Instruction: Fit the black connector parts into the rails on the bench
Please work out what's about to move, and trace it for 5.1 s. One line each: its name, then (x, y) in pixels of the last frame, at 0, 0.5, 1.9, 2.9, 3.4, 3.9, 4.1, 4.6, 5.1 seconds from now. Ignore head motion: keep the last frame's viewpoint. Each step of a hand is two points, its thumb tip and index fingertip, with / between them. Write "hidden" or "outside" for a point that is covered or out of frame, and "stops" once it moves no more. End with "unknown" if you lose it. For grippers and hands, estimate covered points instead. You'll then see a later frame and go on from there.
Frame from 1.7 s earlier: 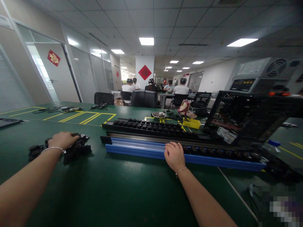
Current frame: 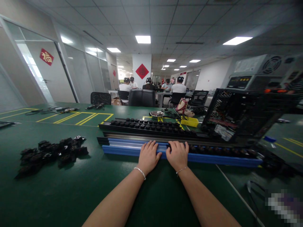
black connector part: (169, 146) (167, 146) (162, 146) (160, 145) (156, 145) (152, 144) (149, 144) (145, 144) (143, 145)
left hand: (161, 153)/(160, 144) (160, 152)/(159, 144) (163, 152)/(161, 144) (162, 148)/(159, 144) (158, 147)/(156, 143) (153, 147)/(152, 142) (150, 147)/(149, 142) (144, 146)/(144, 142) (142, 145)/(141, 141)
right hand: (170, 147)/(168, 143) (169, 148)/(167, 143) (166, 148)/(163, 143) (167, 148)/(164, 148) (166, 149)/(164, 151) (167, 149)/(166, 152) stops

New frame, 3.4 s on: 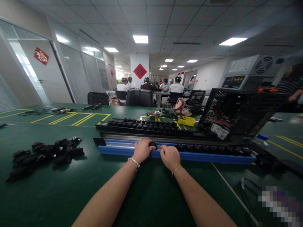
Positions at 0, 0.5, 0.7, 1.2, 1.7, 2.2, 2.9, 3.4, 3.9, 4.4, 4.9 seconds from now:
black connector part: (152, 145) (148, 144) (146, 144) (141, 144) (139, 145) (138, 145) (136, 145) (133, 144) (130, 144) (126, 143) (121, 143)
left hand: (154, 147)/(152, 143) (149, 147)/(148, 142) (147, 146)/(146, 142) (141, 146)/(141, 142) (138, 145)/(138, 141) (137, 146)/(137, 141) (135, 145)/(135, 141) (131, 145)/(132, 141) (129, 145)/(129, 141) (124, 145)/(125, 140) (119, 144)/(120, 139)

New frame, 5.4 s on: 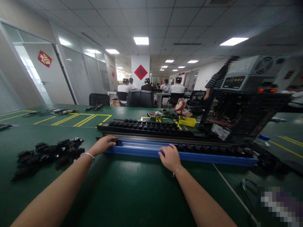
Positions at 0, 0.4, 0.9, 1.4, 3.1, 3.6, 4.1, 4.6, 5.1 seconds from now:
black connector part: (118, 142) (115, 142) (112, 141) (110, 141) hidden (64, 143) hidden hidden hidden
left hand: (115, 143)/(116, 139) (113, 143)/(113, 139) (109, 143)/(111, 138) (107, 142)/(108, 138) unknown
right hand: (159, 152)/(159, 152) (160, 152)/(159, 152) (159, 152)/(159, 152) (160, 152)/(159, 152) (159, 152)/(160, 152) (160, 152)/(160, 152) (160, 152)/(160, 152) (160, 152)/(160, 152) (177, 145)/(178, 144)

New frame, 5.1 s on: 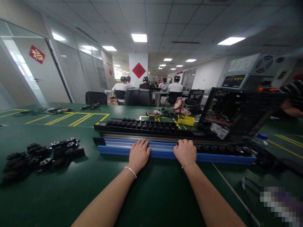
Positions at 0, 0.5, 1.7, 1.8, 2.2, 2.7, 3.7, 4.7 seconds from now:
black connector part: hidden (174, 146) (169, 146) (168, 146) (165, 146) (162, 145) (156, 145) (152, 145)
right hand: (177, 145)/(178, 144) (175, 145)/(175, 145) (169, 144)/(169, 141) (169, 144)/(168, 141) (168, 144)/(166, 142) (167, 144)/(165, 143) (163, 146)/(159, 143) (164, 147)/(162, 143)

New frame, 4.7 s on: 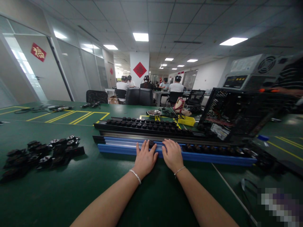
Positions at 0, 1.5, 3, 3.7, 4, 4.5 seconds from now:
black connector part: (151, 144) (142, 143) (136, 143) (132, 142) (130, 142) (128, 141)
left hand: (157, 153)/(156, 145) (145, 146)/(147, 145) (136, 144)/(134, 138) (131, 143)/(129, 137) (130, 142)/(128, 137) (128, 142)/(127, 137)
right hand: (164, 147)/(162, 143) (163, 148)/(162, 152) stops

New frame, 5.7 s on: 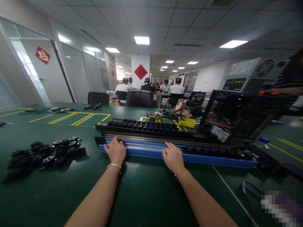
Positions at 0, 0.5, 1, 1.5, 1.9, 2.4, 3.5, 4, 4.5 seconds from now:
black connector part: (120, 141) (116, 141) (112, 140) (108, 140) (106, 139) (104, 139) (88, 140) (73, 141) (90, 140)
left hand: (121, 142)/(118, 138) (118, 142)/(115, 138) (114, 141)/(110, 138) (111, 141)/(107, 138) (108, 141)/(104, 138) (106, 140)/(102, 137) (91, 141)/(87, 138) (76, 143)/(73, 140) (116, 134)/(115, 128)

